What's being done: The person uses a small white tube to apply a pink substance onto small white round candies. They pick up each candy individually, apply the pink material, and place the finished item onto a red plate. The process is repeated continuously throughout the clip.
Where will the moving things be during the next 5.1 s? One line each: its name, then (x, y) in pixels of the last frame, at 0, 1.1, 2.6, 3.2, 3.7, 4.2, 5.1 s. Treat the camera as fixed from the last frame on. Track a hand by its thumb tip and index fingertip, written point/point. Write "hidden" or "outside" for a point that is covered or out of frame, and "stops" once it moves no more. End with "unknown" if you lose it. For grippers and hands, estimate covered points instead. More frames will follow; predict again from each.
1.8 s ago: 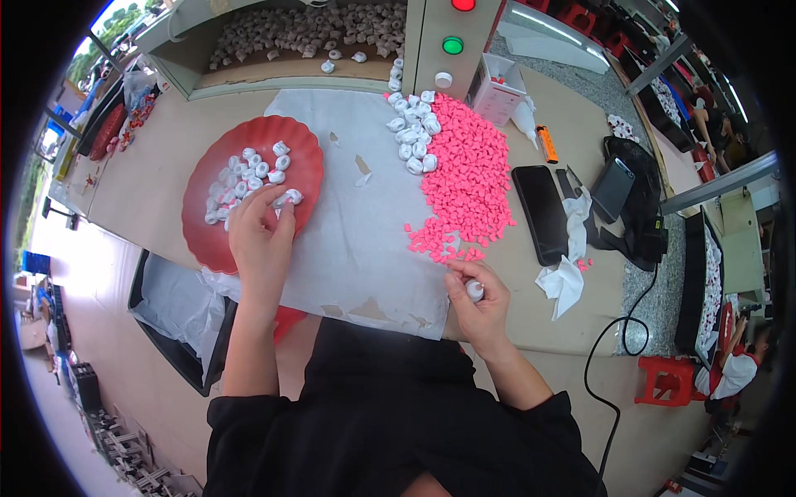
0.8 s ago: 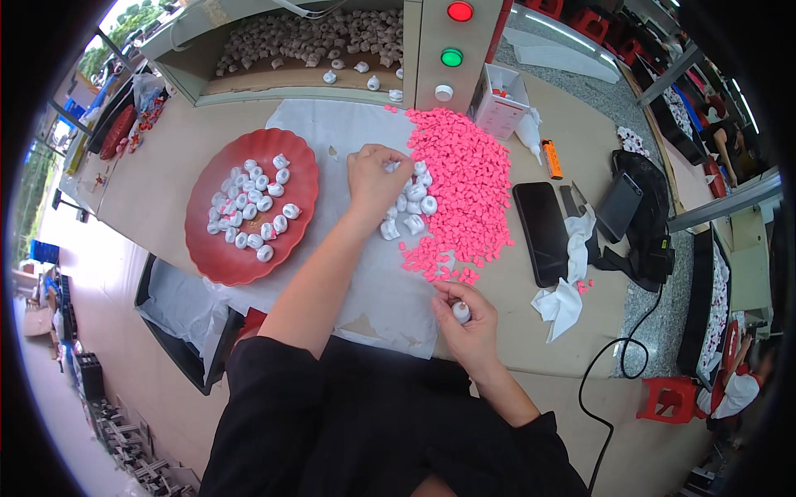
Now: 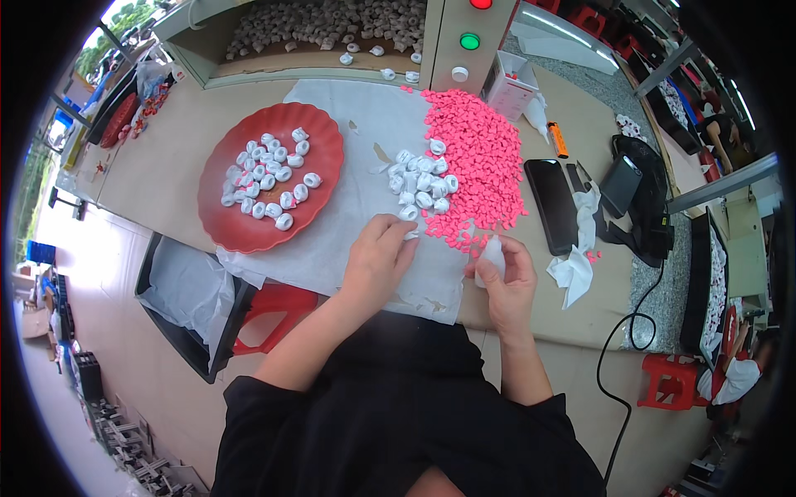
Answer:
small white glue bottle: (491, 260) (497, 275) (486, 281) (489, 279) (490, 279) (525, 261) (497, 263)
white round candy: (410, 234) (431, 253) stops
left hand: (415, 246)/(413, 226) (434, 265)/(434, 243) stops
right hand: (487, 257)/(488, 237) (487, 279)/(502, 262) (466, 285)/(493, 268) (469, 283)/(495, 267) (471, 282)/(495, 267) (516, 267)/(529, 253) (489, 262)/(483, 251)

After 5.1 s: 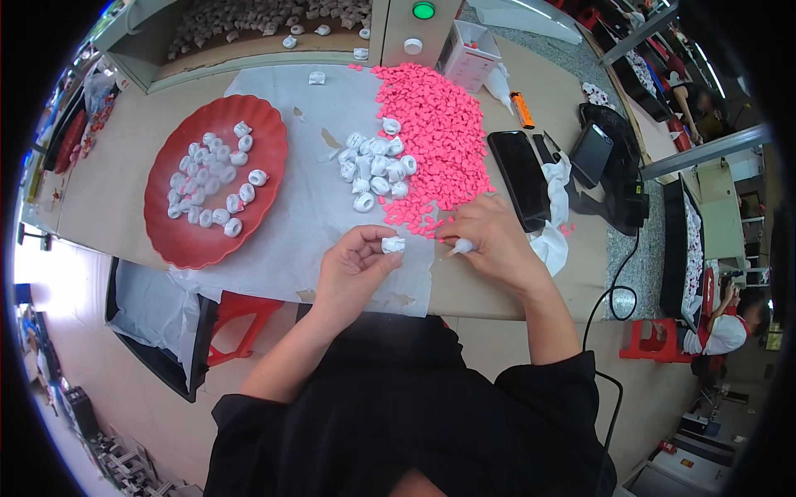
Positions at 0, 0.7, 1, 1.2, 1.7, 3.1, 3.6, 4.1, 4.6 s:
small white glue bottle: (466, 246) (453, 258) (450, 254) (448, 255) (442, 268) (442, 263) (440, 264) (434, 271) (440, 240)
white round candy: (393, 245) (399, 248) (401, 252) (400, 256) (395, 250) (398, 244) (399, 243) (396, 247) (206, 235)
left hand: (399, 257)/(395, 235) (396, 255)/(404, 236) (397, 260)/(406, 242) (394, 261)/(404, 244) (395, 257)/(404, 237) (399, 251)/(406, 231) (399, 252)/(405, 230) (400, 255)/(406, 231) (334, 205)/(317, 182)
right hand: (458, 246)/(450, 235) (415, 259)/(417, 248) (415, 260)/(420, 247) (411, 260)/(414, 247) (409, 260)/(408, 250) (410, 252)/(409, 247) (409, 254)/(411, 248) (408, 260)/(413, 249) (433, 247)/(442, 227)

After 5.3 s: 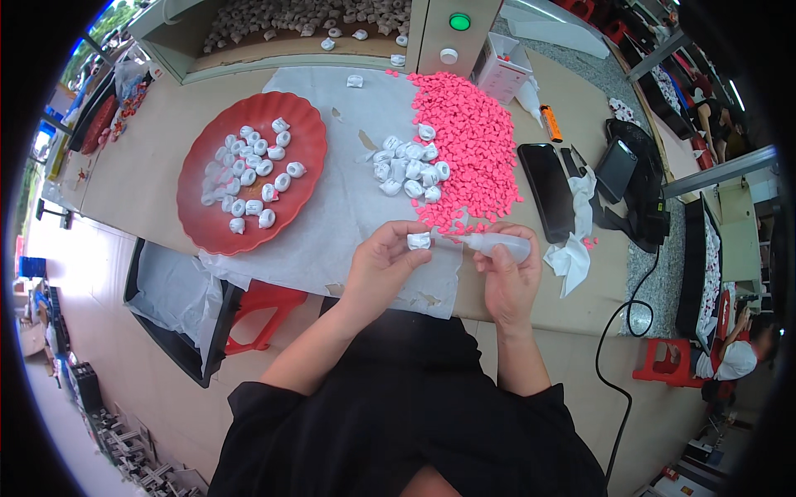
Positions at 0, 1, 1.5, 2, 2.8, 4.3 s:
small white glue bottle: (500, 246) (484, 264) (482, 266) (479, 270) (484, 265) (484, 265)
right hand: (496, 248)/(504, 230) (468, 268)/(486, 254) (462, 271)/(484, 255) (459, 272)/(484, 258) (467, 267)/(486, 253) (467, 267)/(486, 253)

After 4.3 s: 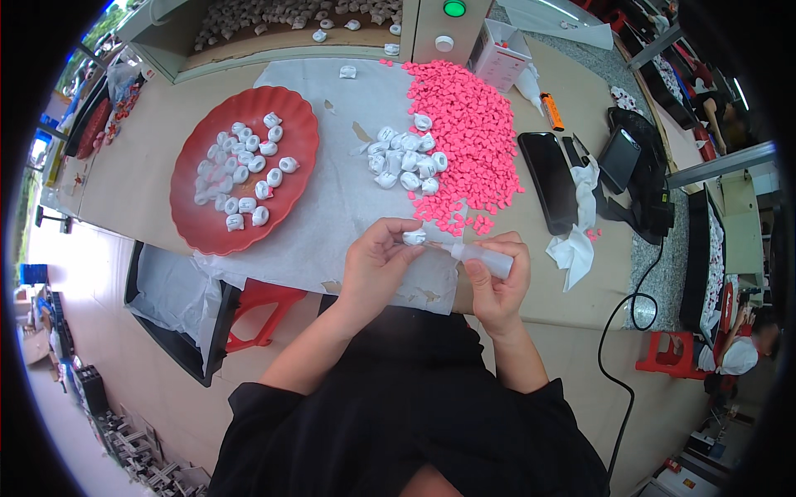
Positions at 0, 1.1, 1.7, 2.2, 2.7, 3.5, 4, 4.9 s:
small white glue bottle: (484, 258) (514, 256) (505, 255) (487, 258) (483, 257) (470, 270) (474, 266) (468, 272)
white round candy: (414, 236) (430, 248) (432, 246) (437, 253) (434, 254) (427, 252) stops
small pink piece: hidden (490, 241) (469, 248) (444, 260) (441, 257) (434, 254) stops
left hand: (419, 248)/(418, 225) (437, 261)/(433, 239) (435, 256)/(438, 235) (431, 261)/(442, 243) (429, 261)/(441, 244) (426, 260)/(435, 243) stops
right hand: (467, 261)/(486, 246) (495, 251)/(501, 245) (475, 250)/(473, 245) (450, 258)/(456, 249) (446, 257)/(448, 248) (442, 260)/(442, 252) (444, 256)/(444, 248) (441, 262)/(441, 250)

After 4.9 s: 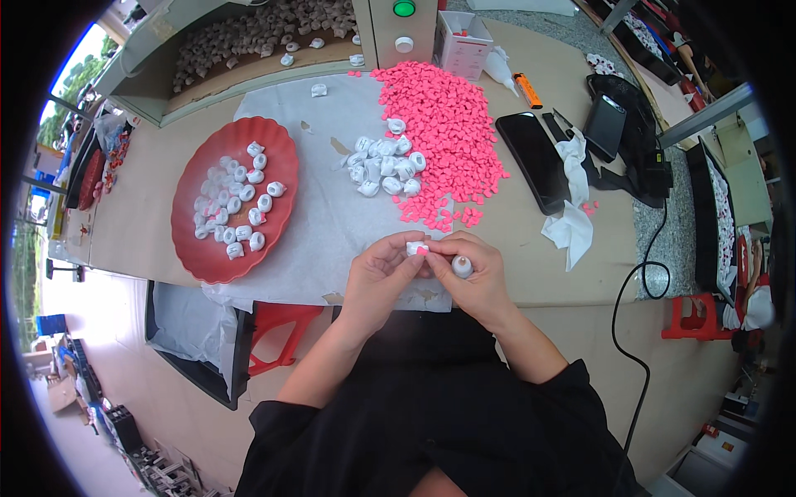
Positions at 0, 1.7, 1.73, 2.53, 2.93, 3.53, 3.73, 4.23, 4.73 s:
small white glue bottle: (461, 266) (466, 278) (467, 279) (466, 283) (455, 239) (496, 221) (489, 219) (478, 247) (475, 249)
white round candy: hidden hidden hidden hidden (364, 188) (384, 236) (403, 235) stops
left hand: (419, 257)/(423, 236) (423, 268)/(426, 240) (423, 269)/(426, 240) (422, 267)/(426, 243) (286, 214)/(267, 198) (388, 239)/(386, 223) (409, 242)/(407, 224) stops
right hand: (433, 260)/(431, 248) (440, 269)/(435, 251) (440, 269)/(435, 251) (441, 264)/(437, 251) (451, 255)/(457, 228) (492, 227)/(497, 203) (486, 226)/(492, 205) (462, 255)/(480, 234) (457, 257)/(477, 235)

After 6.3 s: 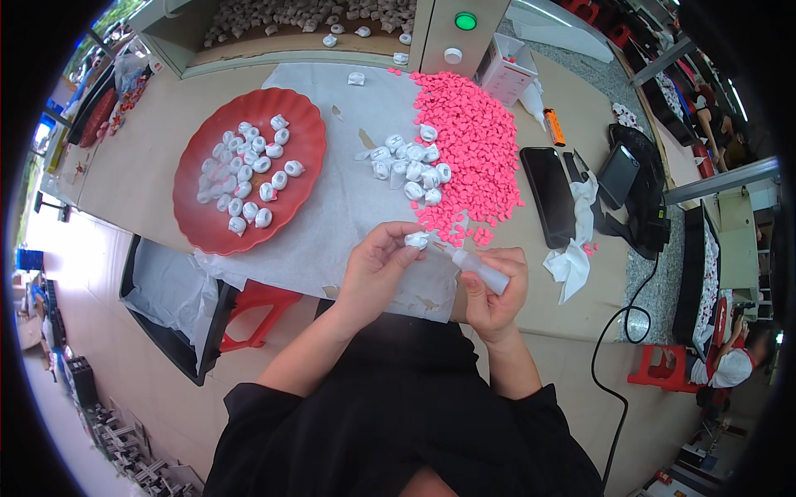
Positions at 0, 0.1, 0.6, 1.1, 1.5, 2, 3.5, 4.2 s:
small white glue bottle: (481, 271) (482, 270) (478, 271) (477, 271) (486, 273) (539, 255) (515, 253) (477, 251)
white round candy: (417, 240) (417, 239) (417, 239) (419, 241) (419, 240) (432, 257) (421, 247) (421, 248)
left hand: (415, 248)/(421, 229) (414, 248)/(421, 227) (414, 247)/(424, 226) (418, 249)/(424, 229) (417, 249)/(423, 229) (429, 265)/(435, 246) (419, 255)/(423, 239) (422, 256)/(426, 237)
right hand: (461, 272)/(487, 258) (462, 271)/(487, 257) (459, 274)/(483, 260) (457, 273)/(482, 259) (467, 272)/(493, 259) (526, 262)/(540, 241) (494, 245)/(497, 237) (471, 249)/(468, 238)

